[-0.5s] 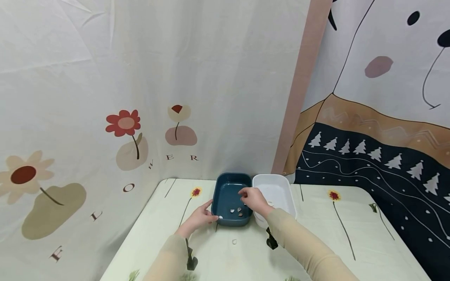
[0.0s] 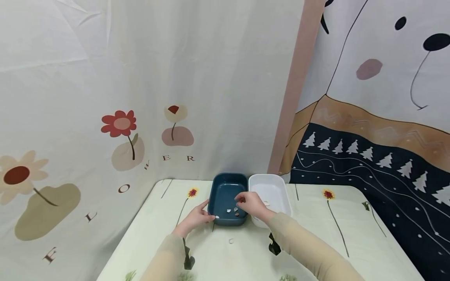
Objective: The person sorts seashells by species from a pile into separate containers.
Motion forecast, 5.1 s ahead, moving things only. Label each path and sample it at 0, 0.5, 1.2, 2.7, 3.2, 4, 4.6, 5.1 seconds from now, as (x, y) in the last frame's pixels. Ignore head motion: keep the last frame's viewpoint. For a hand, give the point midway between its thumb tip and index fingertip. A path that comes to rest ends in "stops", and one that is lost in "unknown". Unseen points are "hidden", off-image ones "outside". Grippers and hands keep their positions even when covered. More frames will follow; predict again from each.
small round pale seashell: (231, 241) (231, 241) (231, 241) (231, 241) (231, 241) (234, 238) (238, 234) (241, 229)
right hand: (230, 203) (227, 222) (225, 242) (224, 244) (224, 244) (227, 240) (230, 236) (233, 231)

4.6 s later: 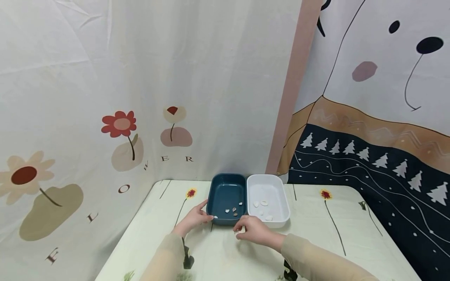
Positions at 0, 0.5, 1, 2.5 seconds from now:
small round pale seashell: (236, 233) (239, 228) (239, 217) (232, 200)
right hand: (229, 235) (232, 230) (231, 219) (225, 200)

